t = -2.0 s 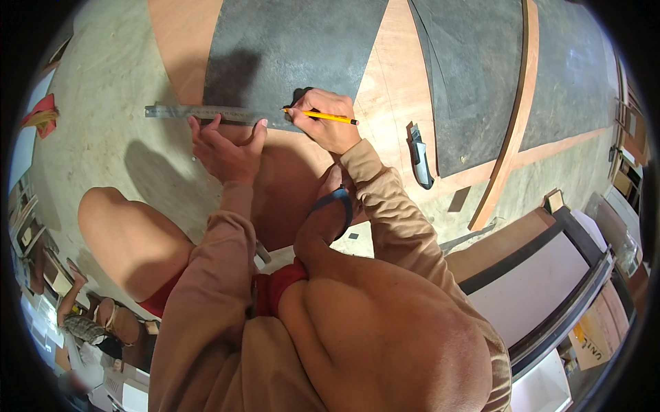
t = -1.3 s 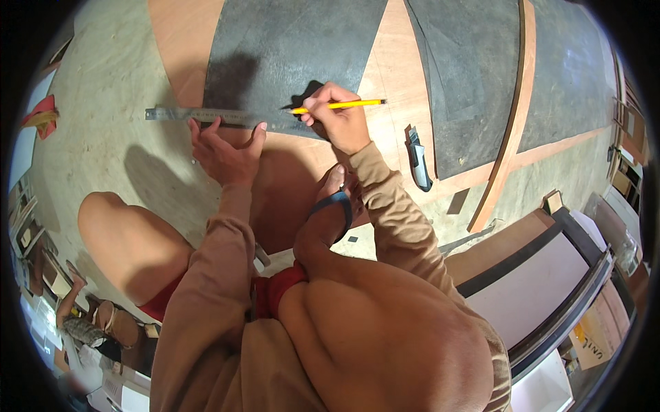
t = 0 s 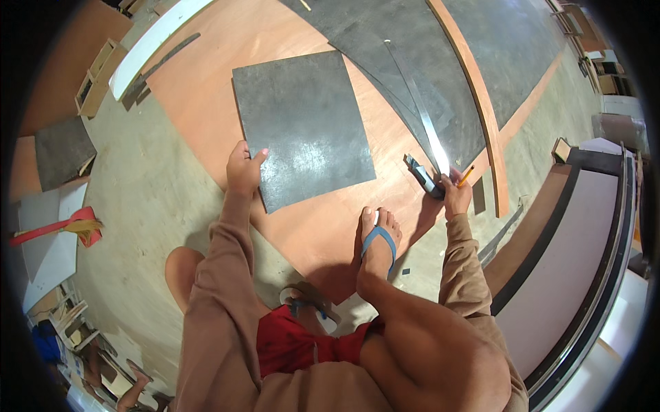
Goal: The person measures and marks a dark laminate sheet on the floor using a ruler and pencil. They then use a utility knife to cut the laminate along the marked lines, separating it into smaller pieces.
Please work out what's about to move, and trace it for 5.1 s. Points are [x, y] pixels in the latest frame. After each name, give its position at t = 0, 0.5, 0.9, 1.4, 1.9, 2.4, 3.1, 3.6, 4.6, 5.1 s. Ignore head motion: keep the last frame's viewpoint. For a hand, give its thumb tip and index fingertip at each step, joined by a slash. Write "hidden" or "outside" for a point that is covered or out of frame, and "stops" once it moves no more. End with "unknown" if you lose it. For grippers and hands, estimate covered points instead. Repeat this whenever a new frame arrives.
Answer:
steel ruler: [421, 108] [435, 124] stops
yellow pencil: [465, 176] [445, 238] [532, 337] [527, 337] [525, 332] [522, 316] [523, 306] [521, 305] [349, 225] [566, 335]
square dark laminate piece: [302, 129] [290, 63] [276, 45] [274, 67] [279, 99] [296, 100] [335, 105] [302, 118] stops
left hand: [268, 150]/[259, 146] [230, 123]/[223, 117] [202, 91]/[199, 89] [221, 101]/[216, 103] [241, 136]/[242, 137] [250, 124]/[246, 128] [258, 127]/[259, 135] [261, 153]/[261, 160] [350, 227]/[355, 217] [374, 240]/[368, 207]
right hand: [444, 174]/[447, 168] [428, 233]/[428, 237] [501, 352]/[505, 352] [489, 349]/[494, 340] [506, 347]/[500, 335] [507, 347]/[488, 336] [507, 343]/[487, 332] [497, 342]/[485, 334] [364, 246]/[365, 239] [526, 314]/[533, 297]

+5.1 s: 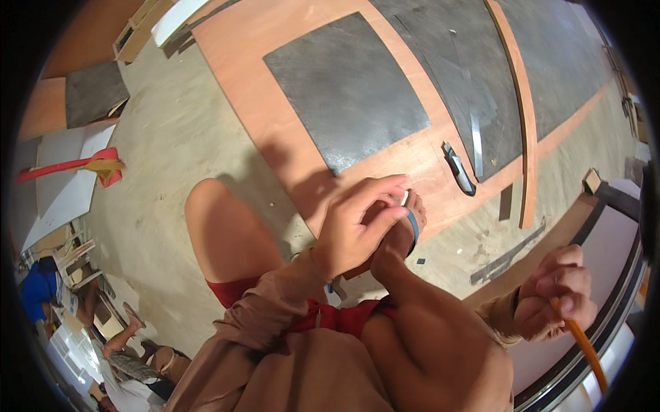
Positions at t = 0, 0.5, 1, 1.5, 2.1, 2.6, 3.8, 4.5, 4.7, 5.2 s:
yellow pencil: [581, 342] [594, 379] [590, 371] [584, 361] hidden hidden hidden hidden hidden hidden
long wooden strip: [524, 101] [524, 101] [524, 101] [524, 101] [524, 101] [524, 101] [524, 101] [517, 112] [519, 98] [376, 98]
left hand: [402, 212]/[402, 177] [366, 212]/[366, 185] [367, 211]/[372, 192] [552, 294]/[575, 243] [575, 302]/[594, 269] [570, 298]/[589, 272] [383, 138]/[384, 119] [320, 138]/[289, 118] [318, 141]/[282, 122] [316, 108]/[293, 99]
right hand: [547, 312]/[556, 295] [569, 377]/[578, 370] [575, 394]/[579, 393] [548, 349]/[579, 325] [413, 265]/[417, 249] [422, 256]/[418, 248] unknown

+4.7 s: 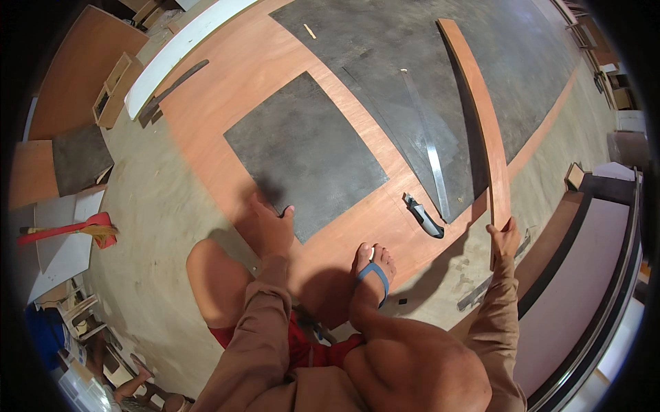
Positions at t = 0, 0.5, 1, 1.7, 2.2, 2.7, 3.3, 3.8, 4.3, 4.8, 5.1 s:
long wooden strip: [488, 124] [339, 157] [331, 170] [331, 170] [300, 146] [289, 138] [295, 141] [297, 138] [304, 151] [316, 172] [319, 182]
left hand: [289, 207]/[255, 193] [282, 178]/[261, 170] [281, 144]/[264, 130] [266, 127]/[253, 123] [283, 137]/[258, 132] [286, 143]/[261, 133] [286, 145]/[260, 137] [283, 140]/[260, 116] [243, 80]/[232, 78] [256, 79]/[232, 71] [257, 77]/[232, 68]
right hand: [491, 227]/[503, 224] [419, 275]/[433, 260] [408, 271]/[423, 255] [374, 247]/[402, 215] [363, 238]/[374, 208] [367, 241]/[376, 208] [365, 248]/[375, 214] [363, 241]/[372, 208] [356, 236]/[369, 204] [357, 239]/[374, 204] [355, 243]/[368, 205]

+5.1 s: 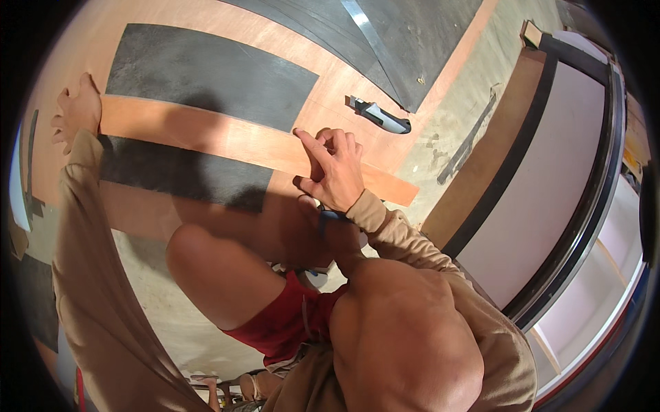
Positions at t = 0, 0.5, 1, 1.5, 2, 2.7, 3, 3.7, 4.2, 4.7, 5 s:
long wooden strip: [222, 137] [220, 139] [221, 138] [219, 138] [219, 139] [221, 144] [220, 140] [213, 135] [239, 122] [236, 126] [230, 136]
grey and black utility knife: [378, 115] [378, 115] [378, 115] [378, 115] [378, 115] [378, 115] [378, 115] [378, 115] [378, 115] [372, 111] [365, 102]
left hand: [86, 75]/[59, 93] [85, 76]/[59, 96] [85, 74]/[58, 94] [85, 73]/[60, 93] [84, 75]/[59, 94] [83, 78]/[57, 96] [85, 75]/[58, 94] [185, 134]/[119, 114] [191, 125]/[138, 105] [190, 132]/[138, 108] [185, 136]/[122, 115]
right hand: [304, 183]/[298, 134] [302, 185]/[290, 134] [307, 184]/[290, 134] [306, 183]/[291, 134] [303, 183]/[289, 132] [303, 189]/[290, 135] [300, 182]/[291, 135] [301, 154]/[313, 127] [318, 291]/[331, 282] [360, 151]/[367, 127] [370, 120]/[377, 98]

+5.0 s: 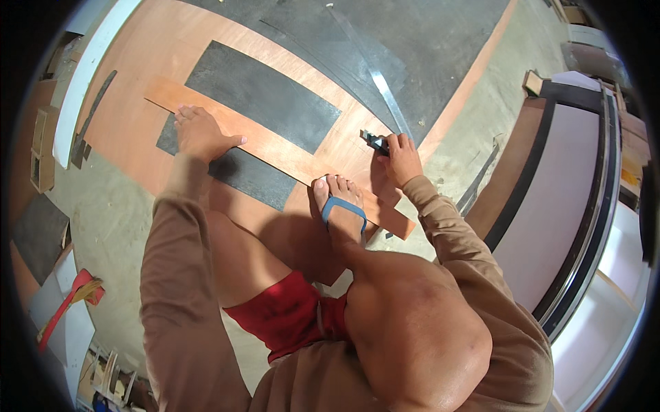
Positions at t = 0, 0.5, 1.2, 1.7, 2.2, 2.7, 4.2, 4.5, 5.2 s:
long wooden strip: [270, 149] [232, 135] [221, 127] [217, 123] [219, 124] [220, 125] [235, 136] [235, 139] [245, 157]
grey and black utility knife: [379, 144] [303, 137] [224, 99] [221, 96] [221, 96] [221, 97] [208, 101] [236, 114] [339, 178]
left hand: [236, 140]/[191, 107] [166, 82]/[145, 91] [161, 77]/[150, 85] [161, 78]/[159, 87] [163, 80]/[160, 88] [159, 78]/[156, 84] [157, 78]/[156, 83] [154, 82]/[152, 84] [139, 87]/[140, 88]
right hand: [381, 158]/[388, 139] [306, 135]/[305, 134] [206, 102]/[224, 101] [205, 106]/[224, 104] [205, 106]/[224, 105] [205, 102]/[224, 101] [196, 100]/[218, 106] [223, 111]/[245, 117] [335, 177]/[351, 179]

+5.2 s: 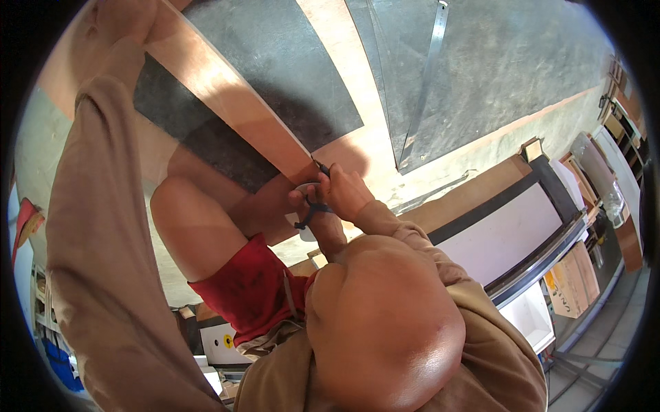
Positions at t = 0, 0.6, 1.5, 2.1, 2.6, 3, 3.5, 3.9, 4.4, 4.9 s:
square dark laminate piece: [263, 77] [263, 77] [263, 77] [263, 77] [263, 77] [263, 77] [266, 65] [201, 115] [250, 53] [250, 53]
grey and black utility knife: [324, 169] [218, 18] [228, 35] [321, 165] [323, 166] [331, 179] [340, 65] [267, 127] [305, 74] [212, 23]
right hand: [322, 176]/[335, 180] [211, 25]/[235, 39] [223, 55]/[247, 60] [316, 170]/[329, 172] [322, 173]/[333, 173] [327, 183]/[340, 183] [328, 69]/[338, 49] [269, 134]/[278, 122] [296, 76]/[310, 58] [202, 40]/[228, 38]

